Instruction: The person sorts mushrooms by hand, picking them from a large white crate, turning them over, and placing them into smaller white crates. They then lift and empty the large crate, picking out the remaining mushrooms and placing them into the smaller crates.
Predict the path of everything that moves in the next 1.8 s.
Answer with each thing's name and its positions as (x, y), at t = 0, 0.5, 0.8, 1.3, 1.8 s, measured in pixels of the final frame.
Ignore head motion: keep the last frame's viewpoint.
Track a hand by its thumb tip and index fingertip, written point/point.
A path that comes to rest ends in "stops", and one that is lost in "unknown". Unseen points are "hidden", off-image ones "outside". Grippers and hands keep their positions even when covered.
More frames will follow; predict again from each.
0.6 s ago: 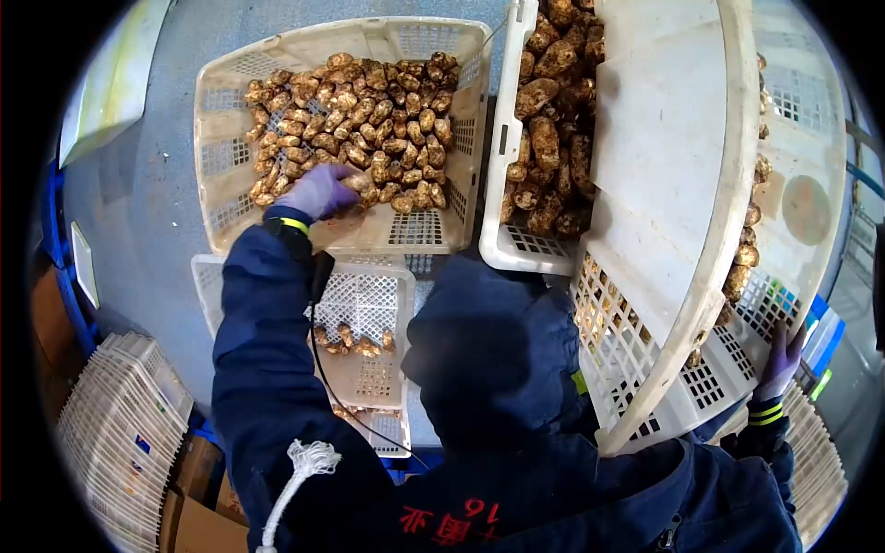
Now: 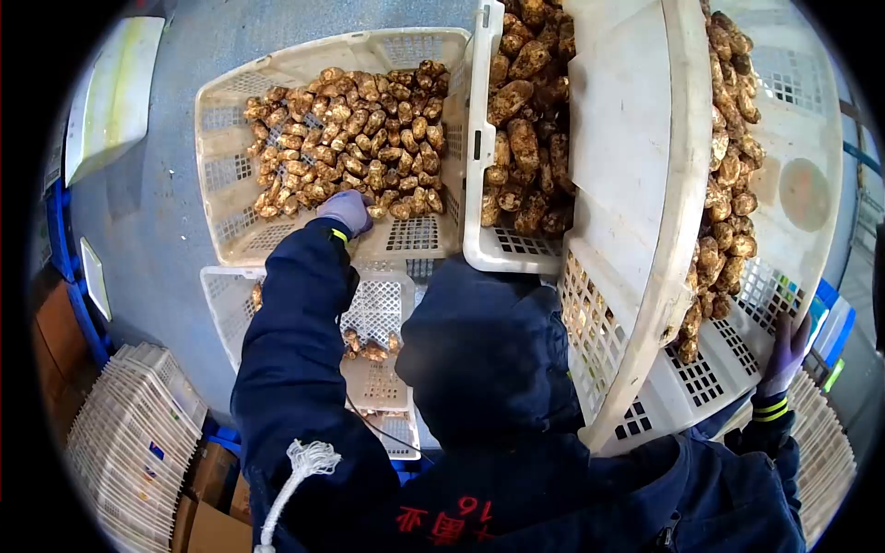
handful of brown mushrooms: (357, 210) (321, 191) (266, 328) outside (798, 462)
left hand: (366, 223)/(368, 210) (338, 204)/(342, 173) (275, 360)/(264, 286) outside/(770, 546) (810, 465)/(828, 423)
right hand: (787, 316)/(797, 301) (788, 316)/(798, 298) (787, 318)/(798, 295) (795, 525)/(822, 477) (826, 402)/(830, 394)

